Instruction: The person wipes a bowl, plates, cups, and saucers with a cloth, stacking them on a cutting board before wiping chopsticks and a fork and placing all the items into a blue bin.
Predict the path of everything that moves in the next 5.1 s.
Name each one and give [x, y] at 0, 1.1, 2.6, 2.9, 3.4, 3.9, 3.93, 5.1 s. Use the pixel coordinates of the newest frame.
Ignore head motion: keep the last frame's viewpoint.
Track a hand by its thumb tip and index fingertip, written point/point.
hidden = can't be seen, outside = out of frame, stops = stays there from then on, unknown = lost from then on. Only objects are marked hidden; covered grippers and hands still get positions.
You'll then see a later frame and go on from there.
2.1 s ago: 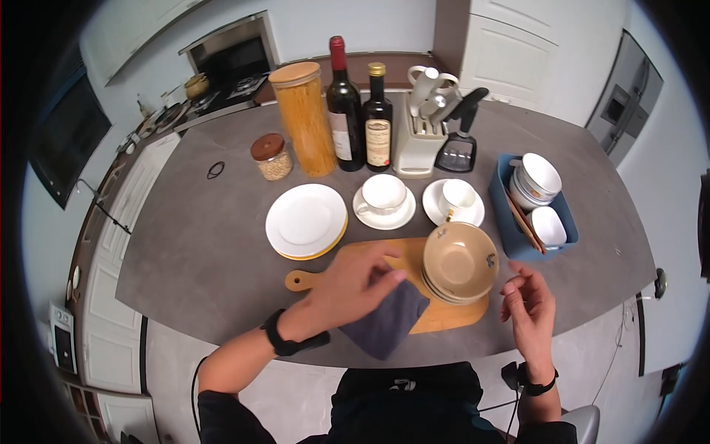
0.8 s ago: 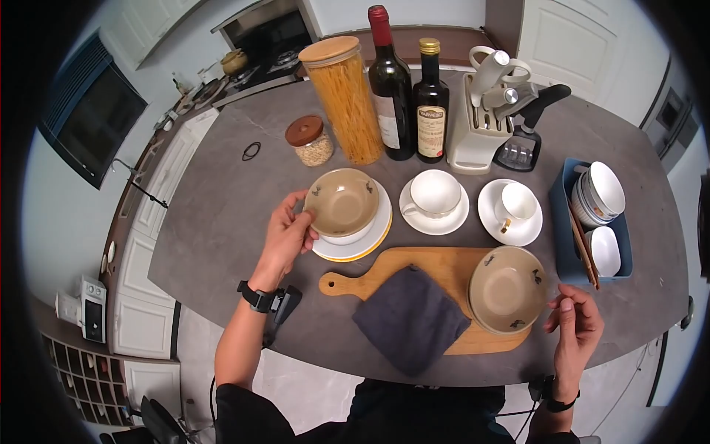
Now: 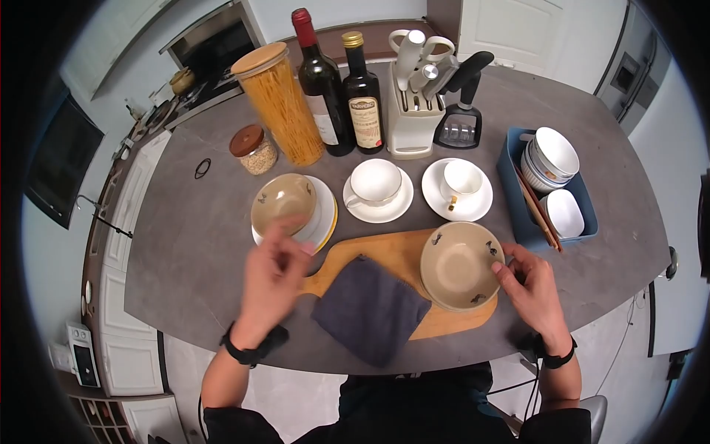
tan ceramic bowl: [461, 265] [273, 194] [279, 209] stops
tan ceramic bowl: hidden [456, 270] [417, 276] [383, 280] [267, 198] [275, 199] stops
dark gray cloth: [371, 310] [371, 310] [371, 310] [371, 310] [371, 310] [371, 310] [371, 310] [444, 304]
left hand: [311, 245]/[306, 224] [242, 202]/[251, 191] [354, 280]/[362, 255] [336, 281]/[350, 260] [242, 206]/[250, 190] [244, 204]/[249, 196] [243, 206]/[247, 198] [393, 264]/[396, 245]
right hand: [499, 265]/[500, 250] [497, 281]/[492, 254] [457, 280]/[449, 260] [438, 301]/[435, 260] [449, 295]/[451, 262] [415, 299]/[423, 264] [412, 303]/[420, 266] [463, 310]/[437, 278]

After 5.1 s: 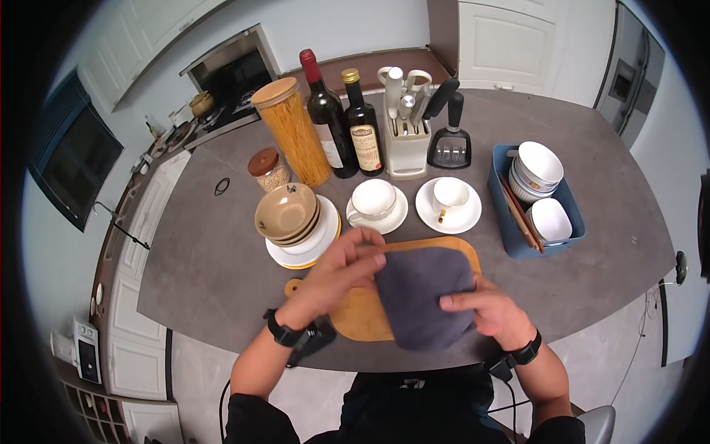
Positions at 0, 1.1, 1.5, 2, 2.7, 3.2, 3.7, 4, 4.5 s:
dark gray cloth: [425, 295] [407, 191] [426, 207] [439, 208] [432, 202] [431, 207] [425, 200] [452, 231] [463, 261]
wide white teacup: [374, 199] hidden hidden hidden hidden hidden [426, 242] [455, 224] [445, 206]
left hand: [381, 261]/[385, 247] [408, 225]/[421, 197] [412, 239]/[420, 202] [422, 237]/[434, 206] [417, 240]/[438, 203] [410, 243]/[432, 218] [422, 247]/[430, 239] [436, 253]/[436, 249] [429, 248]/[446, 234]
right hand: [442, 301]/[422, 277] [406, 235]/[413, 176] [421, 253]/[443, 193] [435, 267]/[429, 260] [443, 242]/[444, 224] [431, 247]/[414, 213] [437, 233]/[427, 195] [479, 188]/[442, 181] [463, 207]/[430, 205]

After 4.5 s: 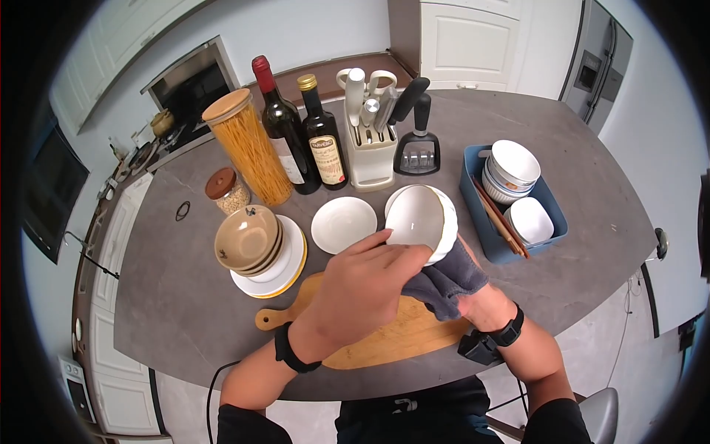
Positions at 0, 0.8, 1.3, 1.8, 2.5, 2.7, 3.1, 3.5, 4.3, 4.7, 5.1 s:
dark gray cloth: [446, 280] [456, 221] [446, 214] [449, 212] [451, 198] [390, 220] [368, 203] [365, 205] [408, 186] [422, 177] [429, 175]
wide white teacup: [422, 223] [372, 268] [398, 288] [400, 297] stops
white saucer: [344, 225] [344, 225] [344, 225] [346, 225] [361, 200] [371, 189] [375, 194] [377, 194] [365, 215] [351, 215] [345, 222]
left hand: [406, 270]/[424, 254] [355, 309]/[376, 295] [385, 331]/[396, 316] [328, 234]/[316, 223] [334, 214]/[335, 192] [334, 205]/[363, 192] [270, 175]/[358, 178] [271, 188]/[351, 177] [311, 183]/[349, 185] [327, 199]/[331, 195] [330, 218]/[328, 205]
right hand: [439, 219]/[403, 219] [478, 179]/[452, 184] [457, 208]/[453, 191] [461, 208]/[456, 188] [455, 205]/[449, 183] [379, 277]/[359, 213] [356, 268]/[333, 193] [352, 276]/[318, 204] [400, 191]/[396, 164] [438, 196]/[437, 166] [444, 190]/[445, 157]

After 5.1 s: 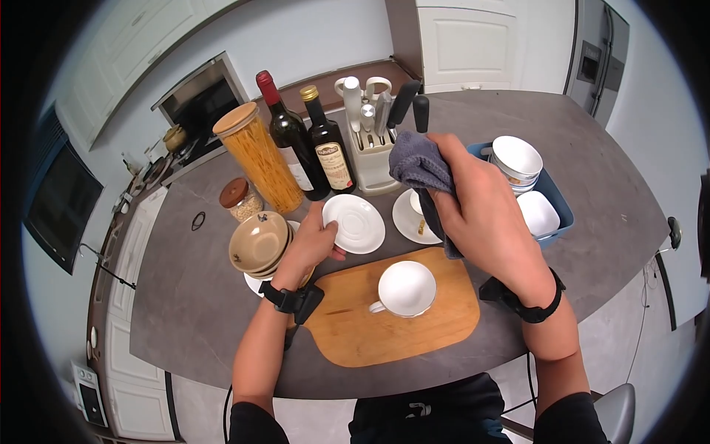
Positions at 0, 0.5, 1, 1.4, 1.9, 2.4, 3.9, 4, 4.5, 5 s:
dark gray cloth: [420, 170] [422, 166] [422, 164] [427, 161] [427, 157] [421, 158] [476, 123] [490, 137] [518, 109] [424, 156]
wide white teacup: [407, 289] [407, 289] [407, 289] [387, 250] [349, 217] [352, 218] [346, 217] stops
left hand: [337, 221]/[335, 209] [336, 238]/[326, 216] [404, 269]/[388, 225] [388, 278]/[392, 222] [358, 238]/[351, 192] [355, 243]/[356, 194] [386, 246]/[385, 200] [416, 244]/[421, 206] [424, 211]/[420, 206] [413, 234]/[412, 228]
right hand: [437, 184]/[434, 151] [444, 180]/[433, 142] [439, 185]/[435, 147] [443, 182]/[439, 142] [445, 186]/[444, 147] [447, 189]/[444, 141] [467, 149]/[474, 133] [517, 109]/[485, 100] [533, 100]/[511, 87] [431, 135]/[403, 165]

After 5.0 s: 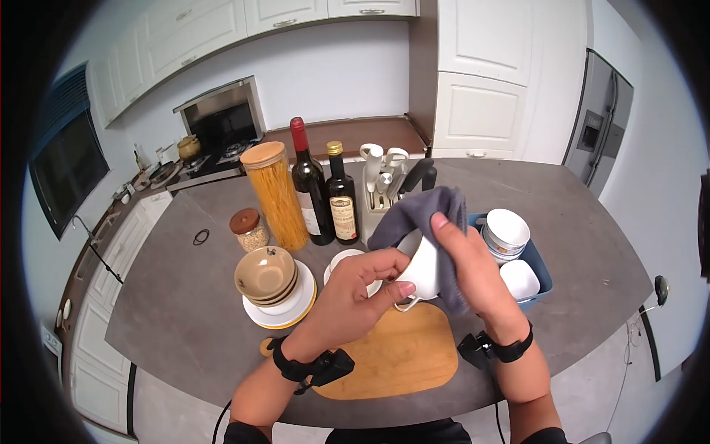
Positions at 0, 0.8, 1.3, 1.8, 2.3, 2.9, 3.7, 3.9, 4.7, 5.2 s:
dark gray cloth: [430, 228] [425, 246] [444, 214] [413, 256] [487, 211] [492, 209] [487, 210] [486, 210] [468, 214] [391, 258]
white cup with gold handle: [419, 266] [389, 226] [386, 226] [390, 268] [434, 322] [433, 335] stops
white saucer: [422, 277] [422, 277] [422, 277] [422, 277] [422, 277] [422, 277] [428, 270] [428, 272] [424, 259] [375, 265]
left hand: [413, 288]/[413, 283] [382, 260]/[393, 247] [394, 260]/[373, 198] [388, 279]/[394, 204] [433, 339]/[444, 302] [411, 293]/[402, 275] [400, 272]/[401, 275] [397, 270]/[402, 274] [393, 270]/[395, 247] [358, 288]/[374, 256]
right hand: [439, 213]/[412, 232] [425, 217]/[424, 245] [462, 206]/[438, 199] [396, 261]/[409, 259] [529, 179]/[483, 176] [538, 178]/[489, 168] unknown

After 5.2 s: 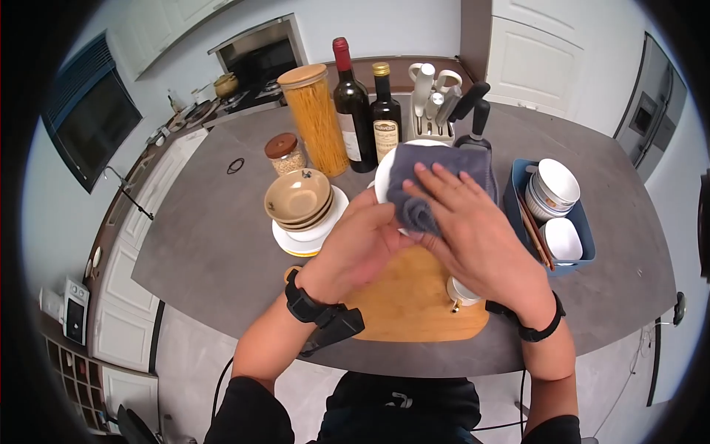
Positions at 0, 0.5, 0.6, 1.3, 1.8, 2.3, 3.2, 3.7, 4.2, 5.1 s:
dark gray cloth: [437, 183] [449, 159] [468, 148] [588, 116] [593, 118] [592, 126] [594, 124] [587, 120] [476, 212] [460, 277]
white cup with gold handle: [464, 290] [464, 290] [464, 290] [464, 290] [464, 290] [474, 283] hidden hidden [458, 201] hidden
white saucer: [419, 186] [432, 207] [436, 194] [458, 207] [453, 212] [455, 214] [455, 214] [455, 214] [455, 214] hidden
left hand: [396, 214]/[418, 180] [403, 192]/[423, 181] [410, 184]/[425, 171] [452, 202]/[451, 193] [435, 213]/[430, 194] [479, 306]/[495, 260] [477, 236]/[497, 192] [472, 236]/[489, 188] [426, 192]/[428, 149] [503, 191]/[501, 168]
right hand: [423, 233]/[422, 182] [444, 199]/[438, 138] [465, 184]/[466, 129] [584, 140]/[581, 118] [578, 141]/[582, 127] [580, 143]/[583, 131] [585, 140]/[586, 125] [581, 135]/[581, 118] [487, 223]/[495, 217] [391, 283]/[378, 263]

